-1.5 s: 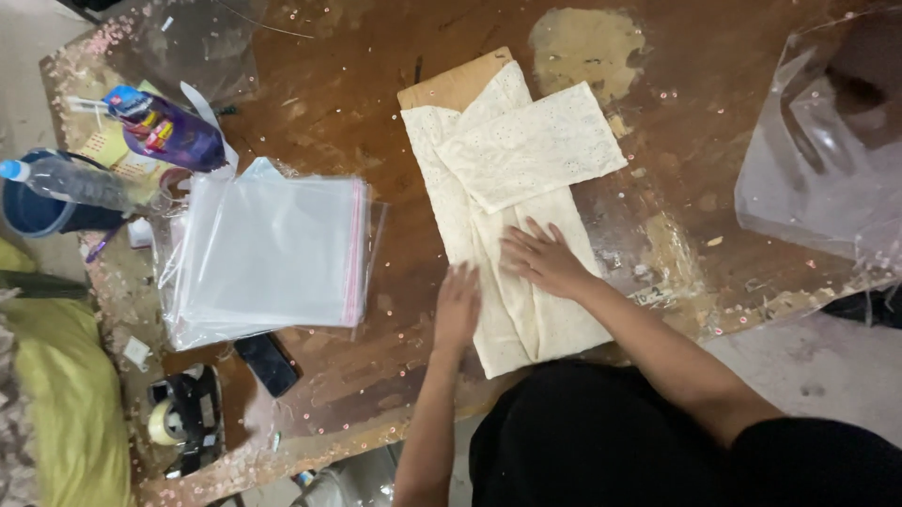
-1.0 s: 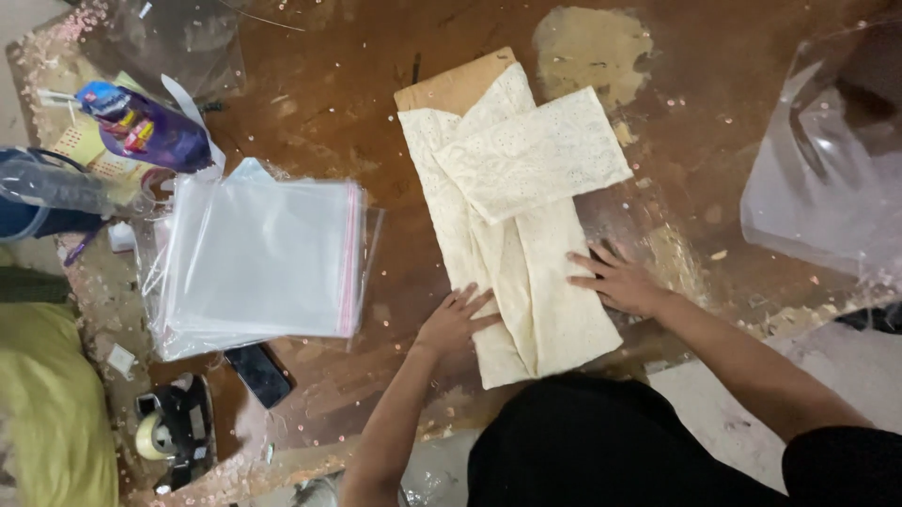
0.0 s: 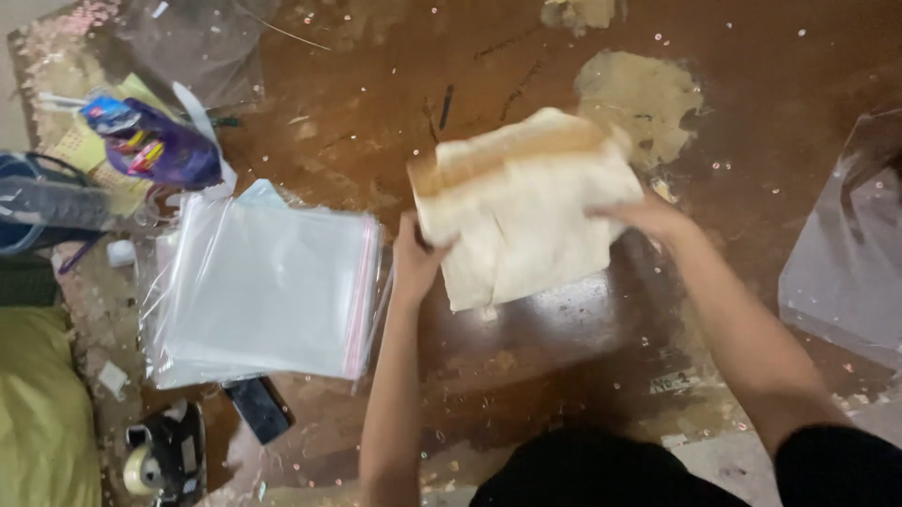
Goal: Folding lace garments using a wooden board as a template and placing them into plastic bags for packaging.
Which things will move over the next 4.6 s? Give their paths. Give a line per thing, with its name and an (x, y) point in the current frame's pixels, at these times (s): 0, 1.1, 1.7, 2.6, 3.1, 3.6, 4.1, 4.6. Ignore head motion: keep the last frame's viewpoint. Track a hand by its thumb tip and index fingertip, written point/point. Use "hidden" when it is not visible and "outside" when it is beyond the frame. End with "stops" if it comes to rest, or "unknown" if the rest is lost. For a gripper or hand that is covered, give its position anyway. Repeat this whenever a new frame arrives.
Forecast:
cream lace garment: (527, 225) (558, 330) (553, 324) (548, 342) (559, 335) (556, 311) (546, 328) (581, 383)
wooden folding board: (507, 152) (576, 404) (586, 397) (564, 414) (614, 423) (781, 346) (692, 184) (692, 184)
left hand: (455, 241)/(431, 224) (512, 385)/(483, 371) (503, 378)/(498, 364) (504, 396)/(469, 369) (536, 336)/(525, 302) (563, 306)/(567, 275) (527, 333)/(510, 321) (530, 387)/(492, 364)
right hand: (567, 200)/(592, 180) (645, 303)/(645, 286) (618, 329)/(626, 317) (582, 418)/(578, 407) (647, 473)/(639, 481) (832, 422)/(813, 401) (597, 278)/(609, 265) (623, 350)/(651, 313)

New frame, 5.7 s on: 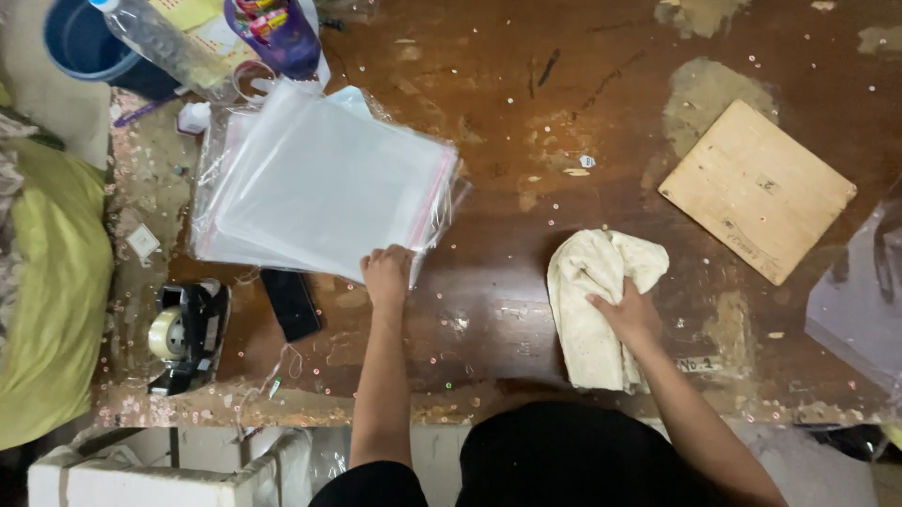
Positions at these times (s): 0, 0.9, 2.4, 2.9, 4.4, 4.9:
cream lace garment: (602, 303) (754, 394) (654, 308) (665, 339) (646, 325) (609, 294)
clear plastic bag: (335, 186) (561, 296) (649, 240) (689, 251) (650, 288) (634, 283)
left hand: (412, 257)/(409, 256) (630, 360)/(638, 331) (740, 396)/(742, 380) (639, 320)/(614, 291) (714, 399)/(719, 372) (681, 367)/(678, 358)
right hand: (590, 293)/(624, 278) (753, 381)/(770, 387) (651, 336)/(662, 312) (671, 338)/(685, 315) (644, 340)/(661, 320) (604, 296)/(626, 278)

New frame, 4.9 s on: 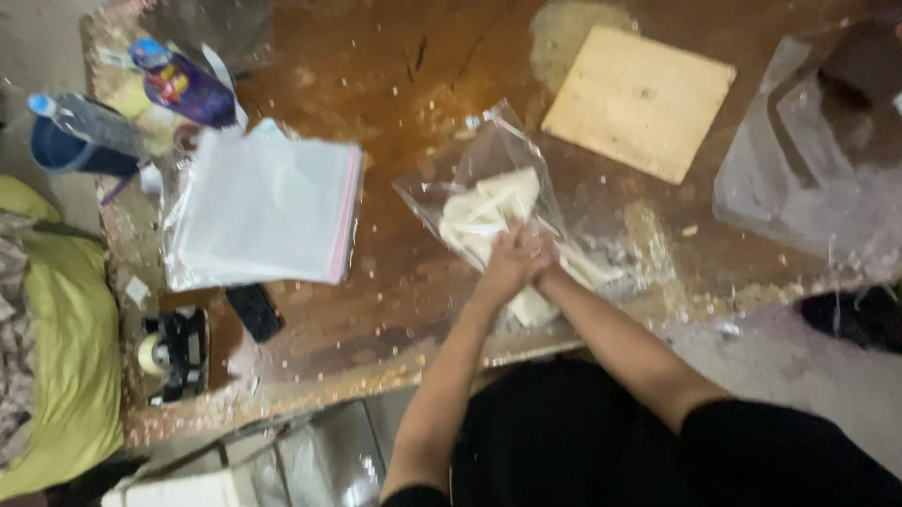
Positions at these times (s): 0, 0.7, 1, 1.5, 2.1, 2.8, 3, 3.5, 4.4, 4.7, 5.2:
cream lace garment: (502, 225) (529, 219) (541, 229) (544, 237) (544, 248) (546, 233) (543, 239) (533, 227) (517, 201) (507, 188) (511, 185)
clear plastic bag: (493, 204) (518, 192) (544, 232) (541, 238) (543, 249) (547, 245) (544, 249) (539, 237) (525, 215) (518, 204) (520, 200)
left hand: (553, 268)/(556, 262) (470, 223)/(491, 219) (510, 271)/(533, 276) (506, 207)/(490, 182) (521, 212)/(507, 198) (524, 227)/(506, 202) (522, 232)/(502, 203) (525, 256)/(501, 243) (534, 292)/(540, 266) (523, 266)/(525, 255) (541, 273)/(549, 256)
right hand: (497, 229)/(515, 207) (516, 222)/(542, 205) (531, 223)/(551, 209) (517, 241)/(523, 215) (528, 264)/(542, 244) (523, 306)/(525, 291) (522, 320)/(516, 297) (580, 271)/(600, 239) (556, 299)/(550, 290) (527, 293)/(525, 275) (526, 261)/(514, 229)

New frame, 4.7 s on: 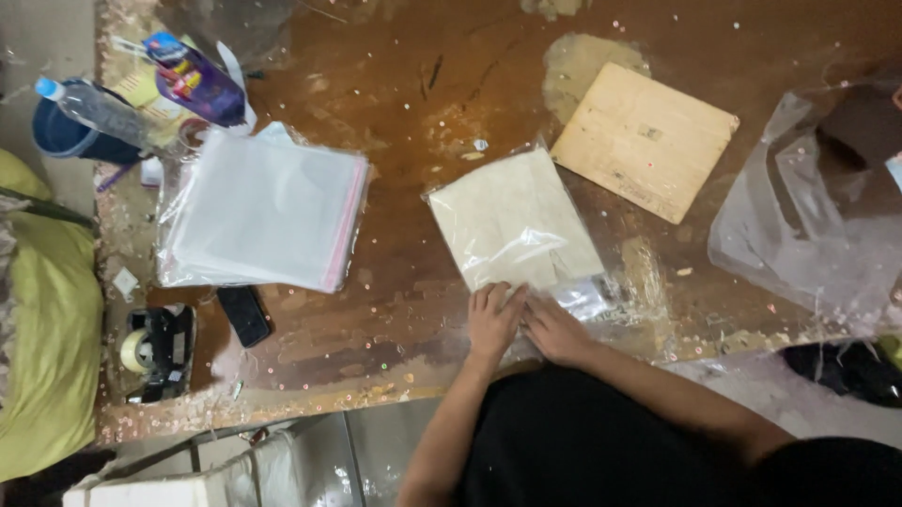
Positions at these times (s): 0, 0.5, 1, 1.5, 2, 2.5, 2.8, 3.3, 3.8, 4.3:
cream lace garment: (513, 225) (516, 221) (513, 215) (507, 228) (507, 228) (507, 228) (507, 228) (498, 248) (488, 253) (459, 231)
clear plastic bag: (521, 239) (523, 235) (520, 230) (522, 240) (524, 238) (508, 247) (510, 248) (500, 249) (493, 253) (469, 239)
left hand: (521, 302)/(524, 291) (537, 308)/(546, 292) (498, 316)/(474, 288) (484, 332)/(485, 325) (483, 325)/(487, 324) (425, 307)/(430, 289) (444, 331)/(452, 322) (443, 306)/(439, 312) (444, 306)/(439, 305) (412, 295)/(399, 287)
right hand: (523, 328)/(521, 310) (524, 296)/(515, 262) (550, 284)/(553, 252) (494, 342)/(485, 333) (495, 346)/(499, 342) unknown

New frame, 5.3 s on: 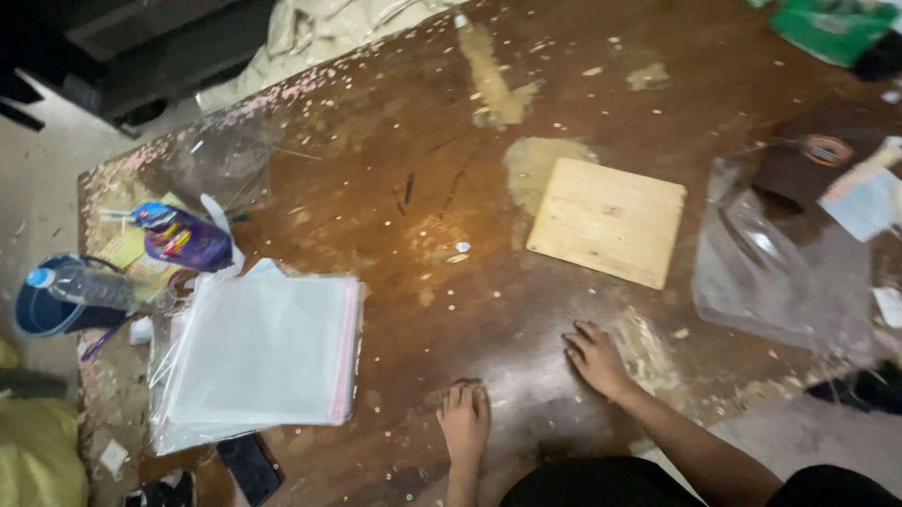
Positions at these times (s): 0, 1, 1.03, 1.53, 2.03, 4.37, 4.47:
cream lace short-sleeved garment: hidden outside outside outside outside (369, 221) (475, 258)
left hand: (482, 394)/(480, 388) outside outside outside outside (105, 326)/(103, 320) (256, 361)/(245, 347)
right hand: (568, 349)/(564, 335) outside outside outside outside unknown

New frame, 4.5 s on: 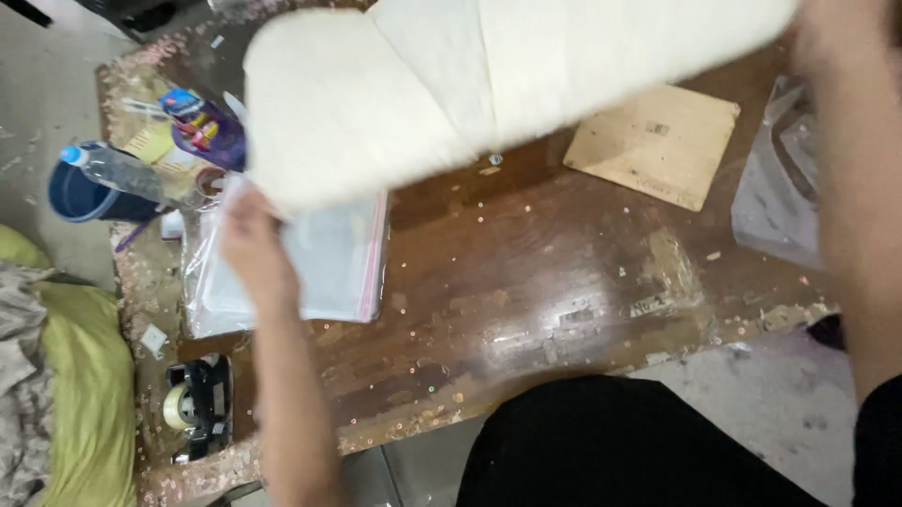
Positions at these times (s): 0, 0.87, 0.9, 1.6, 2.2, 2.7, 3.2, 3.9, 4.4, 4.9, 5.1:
wooden folding board: (653, 148) (653, 148) (653, 148) (653, 148) (641, 72) (806, 3) (519, 165) (502, 132) stops
cream lace short-sleeved garment: (479, 85) (538, 183) (540, 179) (545, 162) (528, 137) (539, 177) (527, 171) (527, 171) (519, 234) (540, 219) (526, 194)
left hand: (267, 199)/(256, 189) (423, 326)/(422, 328) (424, 330)/(423, 333) (543, 298)/(534, 271) (541, 295)/(528, 265) (543, 301)/(535, 274) (481, 230)/(467, 217) (477, 223)/(464, 208) (445, 346)/(425, 340) (572, 311)/(569, 293) (535, 291)/(532, 278)
right hand: (829, 8)/outside (713, 243)/(719, 242) (714, 246)/(720, 244) (629, 220)/(626, 205) (656, 115)/(686, 124) (848, 55)/(859, 47) (580, 177)/(587, 169) (569, 189)/(570, 170) (465, 311)/(462, 287) (555, 249)/(567, 246) (556, 243)/(567, 234)

